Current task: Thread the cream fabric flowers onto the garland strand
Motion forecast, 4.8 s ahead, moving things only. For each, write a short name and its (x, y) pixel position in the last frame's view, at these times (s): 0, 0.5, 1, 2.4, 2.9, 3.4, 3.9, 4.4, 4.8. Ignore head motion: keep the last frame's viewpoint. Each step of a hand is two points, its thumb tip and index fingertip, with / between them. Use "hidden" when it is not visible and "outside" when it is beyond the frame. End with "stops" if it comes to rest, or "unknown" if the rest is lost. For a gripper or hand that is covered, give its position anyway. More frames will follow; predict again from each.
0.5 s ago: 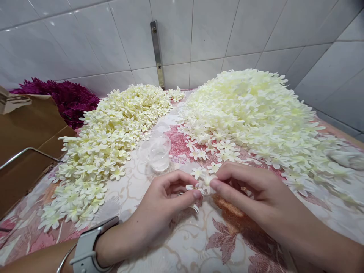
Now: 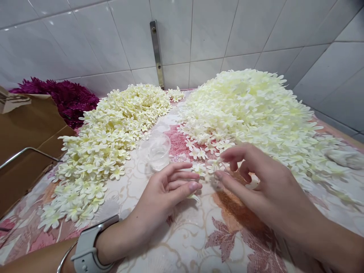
small clear plastic cup: (158, 153) (158, 153) (158, 153) (186, 160) (194, 161) (192, 158) (190, 159) (197, 158) (196, 156)
left hand: (204, 184)/(196, 167) (208, 194)/(197, 185) (204, 192)/(195, 183) (208, 181)/(203, 146) (212, 182)/(208, 153) (219, 178)/(213, 142) (220, 178)/(209, 146) (224, 176)/(209, 152) (224, 170)/(203, 139)
right hand: (219, 173)/(221, 170) (211, 187)/(213, 200) (206, 188)/(209, 192) (198, 169)/(208, 184) (176, 166)/(188, 167) (221, 166)/(224, 177) (212, 166)/(223, 181) (210, 161)/(195, 165) (208, 138)/(210, 140)

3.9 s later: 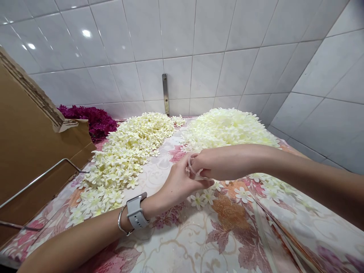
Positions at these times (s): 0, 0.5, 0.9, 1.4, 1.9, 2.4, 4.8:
small clear plastic cup: (195, 169) (199, 169) (198, 167) (205, 173) (217, 172) (214, 181) hidden
crumpled white tissue: (306, 175) (306, 175) (306, 175) (306, 175) (306, 175) (306, 175) (312, 166)
left hand: (215, 183)/(207, 161) (218, 182)/(207, 165) (217, 176)/(203, 156) (225, 173)/(218, 179) (223, 209)/(206, 201) (203, 175)/(209, 191) (219, 181)/(222, 181)
right hand: (209, 174)/(216, 182) (208, 171)/(198, 174) (206, 155)/(208, 157) (218, 161)/(222, 163) (222, 171)/(225, 173) (225, 170)/(223, 170) (288, 155)/(308, 168)

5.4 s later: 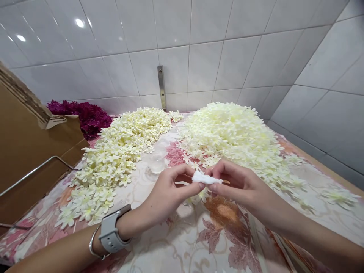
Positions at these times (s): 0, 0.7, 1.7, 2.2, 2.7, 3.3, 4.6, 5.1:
crumpled white tissue: (205, 179) hidden (240, 165) hidden hidden hidden (339, 181) (339, 181)
left hand: (206, 183)/(203, 185) (204, 178)/(205, 182) (226, 208)/(232, 162) (131, 157)/(132, 157) (138, 144)/(138, 142) (194, 217)/(192, 200) (191, 177)/(190, 165) (208, 185)/(210, 185)
right hand: (207, 182)/(216, 186) (223, 190)/(206, 186) (260, 177)/(243, 159) unknown

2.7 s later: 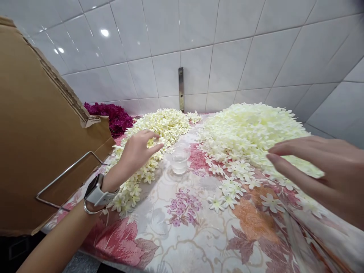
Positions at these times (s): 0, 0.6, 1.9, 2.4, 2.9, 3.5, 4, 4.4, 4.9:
cream fabric flower: hidden hidden hidden (238, 186) (235, 183) (228, 180) (219, 169) (229, 184) (228, 185)
left hand: (165, 143)/(163, 141) (230, 221)/(224, 203) (222, 180)/(219, 168) (243, 190)/(244, 190) (239, 189)/(229, 176) (234, 185)/(226, 175) (219, 165)/(212, 161) (231, 182)/(223, 179) (240, 198)/(226, 183)
right hand: (273, 159)/(271, 164) (161, 160)/(162, 157) (250, 175)/(270, 201) (243, 192)/(226, 183) (239, 188)/(241, 200) (234, 188)/(223, 184) (218, 203)/(221, 193) (239, 173)/(233, 173) (230, 186)/(231, 192)

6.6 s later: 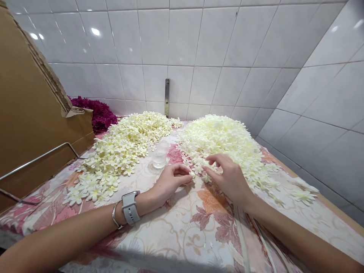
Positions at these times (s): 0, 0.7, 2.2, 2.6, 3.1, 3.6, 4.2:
right hand: (205, 166)/(203, 167) (198, 174)/(198, 177) (197, 176)/(198, 182) (201, 170)/(206, 170) (206, 166)/(204, 165) (199, 175)/(196, 179) (198, 174)/(197, 179)

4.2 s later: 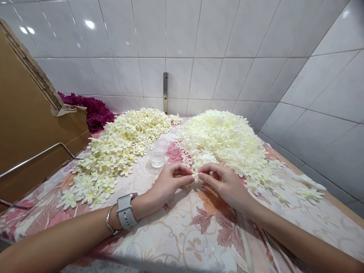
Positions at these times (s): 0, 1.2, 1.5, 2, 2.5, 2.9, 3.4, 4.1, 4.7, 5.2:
cream fabric flower: hidden hidden hidden (205, 177) (195, 174) (194, 176) (196, 180) (199, 176) (194, 176) hidden
left hand: (197, 177)/(195, 178) (196, 174)/(194, 177) (196, 173)/(193, 176) (207, 188)/(204, 177) (194, 171)/(194, 182) (195, 174)/(188, 188) (199, 174)/(193, 186) (197, 172)/(199, 178) (193, 169)/(192, 171) (193, 169)/(192, 171)
right hand: (199, 173)/(197, 179) (199, 173)/(196, 181) (203, 168)/(205, 164) (210, 178)/(199, 177) (202, 170)/(201, 179) (193, 178)/(198, 190) (197, 175)/(204, 188) (201, 167)/(209, 183) (197, 172)/(207, 185) (205, 167)/(208, 170)

